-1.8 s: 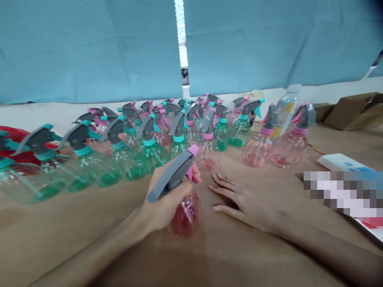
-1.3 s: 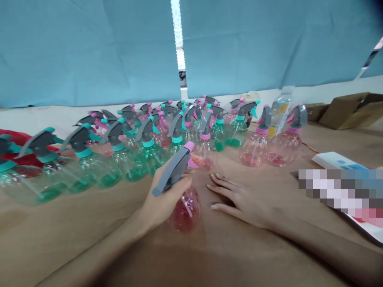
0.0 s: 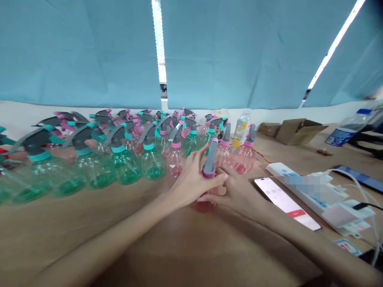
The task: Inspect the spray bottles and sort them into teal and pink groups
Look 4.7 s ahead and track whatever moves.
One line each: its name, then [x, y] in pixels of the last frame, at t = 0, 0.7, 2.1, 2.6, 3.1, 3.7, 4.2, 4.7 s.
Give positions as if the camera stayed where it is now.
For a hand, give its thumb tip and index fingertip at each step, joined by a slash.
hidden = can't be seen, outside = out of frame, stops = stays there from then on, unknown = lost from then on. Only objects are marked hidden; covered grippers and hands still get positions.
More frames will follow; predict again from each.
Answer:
pink spray bottle with grey trigger head: [208, 180] [203, 156] [201, 153] stops
pink spray bottle with grey trigger head: [224, 148] [224, 148] [224, 150] [227, 156] [210, 186] [143, 204] [131, 203] [128, 202]
left hand: [224, 176]/[211, 149] [188, 216]/[194, 200] [196, 211]/[202, 200] [198, 203]/[203, 196] [201, 195]/[193, 171] [154, 181]/[154, 163] [145, 187]/[152, 173] [144, 190]/[150, 184]
right hand: [204, 195]/[207, 179] [196, 162]/[208, 156] [223, 153]/[230, 145] [223, 158]/[228, 153] [203, 199]/[206, 175] [135, 248]/[151, 196] [172, 228]/[170, 194] [175, 229]/[171, 195]

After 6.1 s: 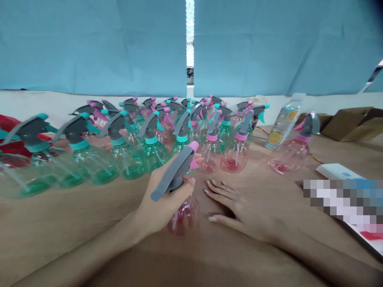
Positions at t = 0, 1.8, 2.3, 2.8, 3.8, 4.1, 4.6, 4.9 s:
left hand: [192, 178]/[195, 169] [189, 181]/[191, 181] [190, 175]/[192, 169] [192, 179]/[196, 154] unknown

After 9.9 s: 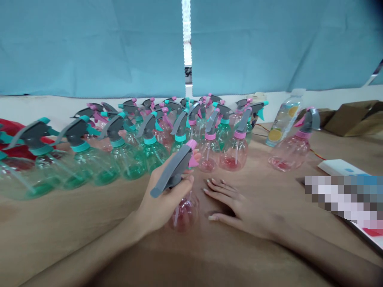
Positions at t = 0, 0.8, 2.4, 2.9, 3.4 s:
pink spray bottle with grey trigger head: [181, 191] [241, 190] [263, 139] stops
left hand: [192, 178]/[196, 172] [261, 172]/[251, 148] [252, 198]/[252, 185] [257, 191]/[256, 180] [262, 196]/[261, 183]
right hand: [213, 221]/[205, 190] [239, 235]/[238, 192] [264, 149]/[263, 140] [311, 136]/[317, 138] [288, 143]/[292, 136]

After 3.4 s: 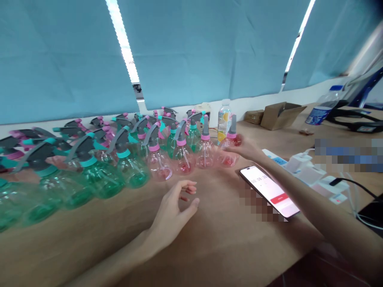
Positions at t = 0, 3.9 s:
pink spray bottle with grey trigger head: [229, 145] [112, 216]
left hand: [196, 198]/[196, 187] [117, 198]/[128, 180]
right hand: [223, 147]/[228, 140] [167, 223]/[164, 200]

